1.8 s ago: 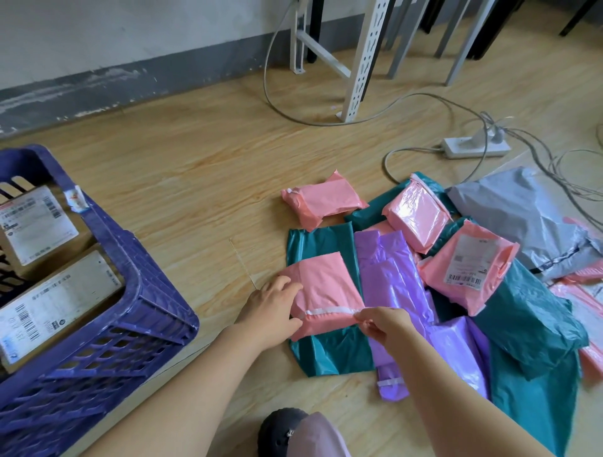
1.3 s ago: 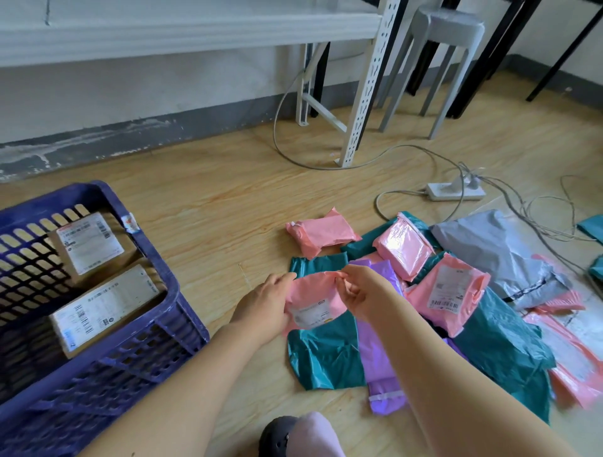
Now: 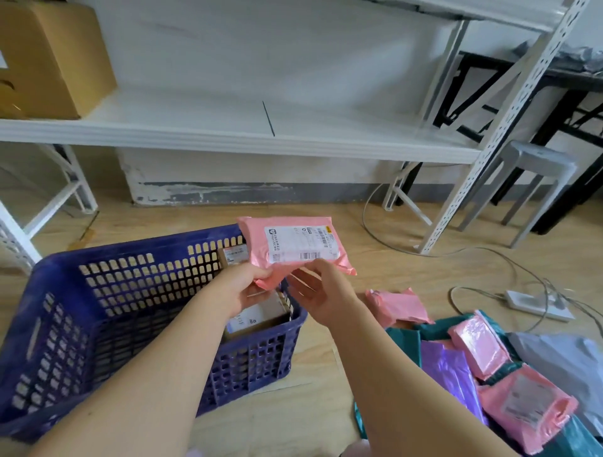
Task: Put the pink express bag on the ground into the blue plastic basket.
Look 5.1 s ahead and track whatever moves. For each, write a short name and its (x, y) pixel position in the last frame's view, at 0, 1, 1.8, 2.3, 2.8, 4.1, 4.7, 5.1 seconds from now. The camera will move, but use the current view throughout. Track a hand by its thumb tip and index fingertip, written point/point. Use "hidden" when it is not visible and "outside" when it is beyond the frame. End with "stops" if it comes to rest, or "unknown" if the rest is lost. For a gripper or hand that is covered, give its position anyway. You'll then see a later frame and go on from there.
pink express bag: (296, 247) (147, 280) (122, 331) (126, 336) (135, 325) (126, 333) (133, 339) (121, 335)
left hand: (275, 277)/(274, 268) (115, 268)/(120, 278) (91, 332)/(89, 322) (117, 351)/(108, 331) (138, 331)/(106, 352) (128, 346)/(119, 315) (126, 332)/(116, 303) (100, 334)/(89, 326)
right hand: (302, 268)/(298, 263) (173, 279)/(172, 275) (133, 322)/(140, 323) (146, 337)/(146, 337) (147, 342)/(137, 338) (151, 337)/(156, 334) (154, 313)/(143, 318) (135, 343)/(146, 329)

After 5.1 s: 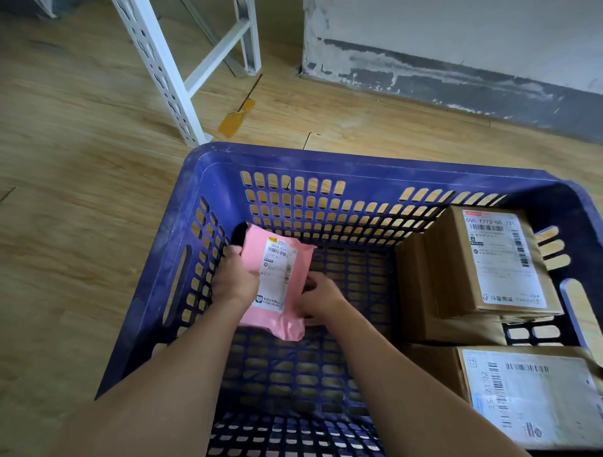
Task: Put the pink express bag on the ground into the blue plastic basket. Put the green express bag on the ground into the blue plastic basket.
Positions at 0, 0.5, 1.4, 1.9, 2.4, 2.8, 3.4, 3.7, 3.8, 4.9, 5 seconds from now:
pink express bag: (273, 281) (267, 282) (265, 272) stops
left hand: (251, 269)/(240, 250) (254, 296)/(262, 254) outside unknown
right hand: (289, 302)/(300, 278) (306, 287)/(302, 265) outside unknown

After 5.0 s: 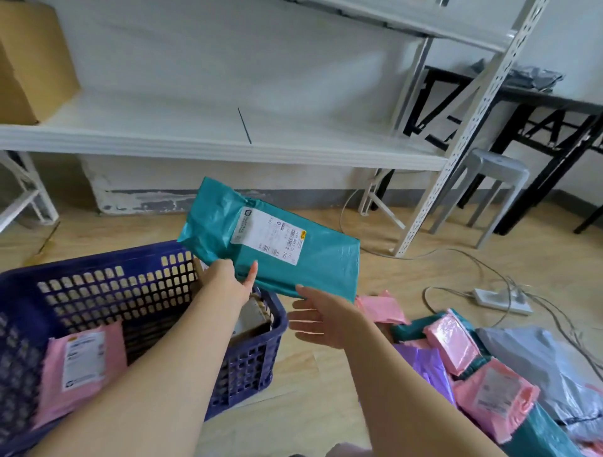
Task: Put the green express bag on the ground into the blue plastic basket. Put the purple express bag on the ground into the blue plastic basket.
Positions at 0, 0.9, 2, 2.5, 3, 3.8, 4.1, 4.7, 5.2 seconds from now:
green express bag: (271, 241) (183, 261) (160, 345) (164, 360) (164, 358) (173, 334) stops
purple express bag with red handwriting: (426, 371) (426, 371) (426, 371) (426, 371) (426, 371) (426, 371) (426, 371) (426, 371) (423, 392)
left hand: (232, 260)/(226, 262) (133, 285)/(105, 268) (141, 355)/(124, 346) (141, 369)/(131, 372) (140, 396)/(150, 382) (206, 265)/(213, 260) (271, 261)/(281, 251) (385, 338)/(384, 315) (397, 409)/(385, 376)
right hand: (293, 291)/(291, 309) (198, 260)/(198, 246) (166, 338)/(190, 304) (170, 357)/(169, 341) (168, 390)/(169, 381) (237, 266)/(224, 259) (325, 274)/(311, 265) (447, 369)/(435, 358) (421, 442)/(431, 435)

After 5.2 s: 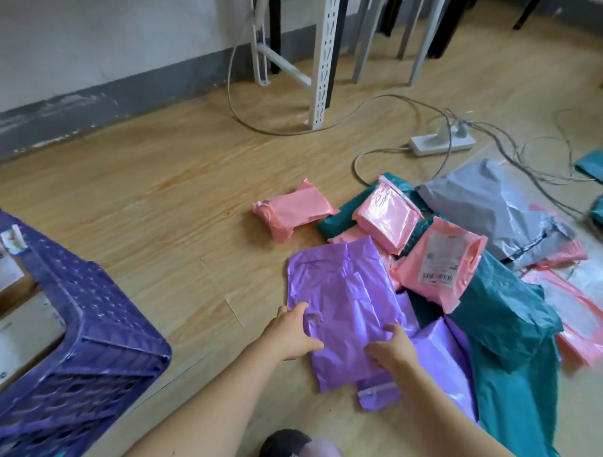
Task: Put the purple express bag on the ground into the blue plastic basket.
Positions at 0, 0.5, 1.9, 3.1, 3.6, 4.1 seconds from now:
purple express bag with red handwriting: (345, 320) (298, 312) (106, 258) outside outside outside
small purple express bag: (373, 261) (373, 261) (87, 234) outside outside outside
left hand: (323, 341)/(308, 300) (297, 308)/(289, 303) (47, 282)/(64, 259) outside outside outside
right hand: (363, 352)/(376, 332) (324, 345)/(305, 334) (149, 259)/(126, 259) outside outside outside

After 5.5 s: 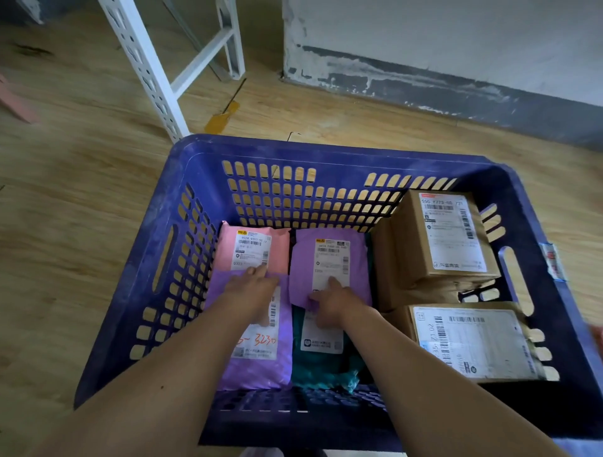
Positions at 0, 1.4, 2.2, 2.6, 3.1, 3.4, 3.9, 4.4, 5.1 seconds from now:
small purple express bag: (329, 268) (330, 251) stops
flat glossy purple express bag: outside outside outside outside outside outside outside outside (388, 279)
left hand: (265, 316)/(276, 277) outside outside outside outside outside outside outside (315, 245)/(309, 219)

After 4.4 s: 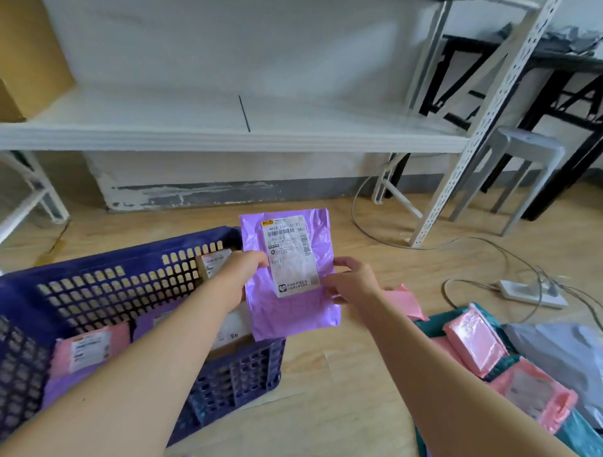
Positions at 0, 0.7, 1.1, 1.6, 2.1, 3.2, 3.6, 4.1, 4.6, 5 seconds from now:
flat glossy purple express bag: (289, 273) (148, 303) (147, 346) (166, 376) (166, 376) (182, 354) (190, 343) hidden hidden hidden
left hand: (264, 263)/(264, 264) (106, 306)/(106, 295) (104, 356)/(105, 342) (138, 390)/(130, 376) (138, 415)/(140, 407) (272, 254)/(276, 255) (366, 281)/(370, 282) (448, 352)/(451, 343) (477, 439)/(485, 418) (455, 434)/(465, 418)
right hand: (322, 283)/(323, 263) (179, 300)/(179, 265) (161, 338)/(162, 328) (175, 367)/(181, 354) (170, 414)/(177, 403) (310, 264)/(297, 260) (410, 300)/(396, 292) (504, 390)/(484, 377) outside outside

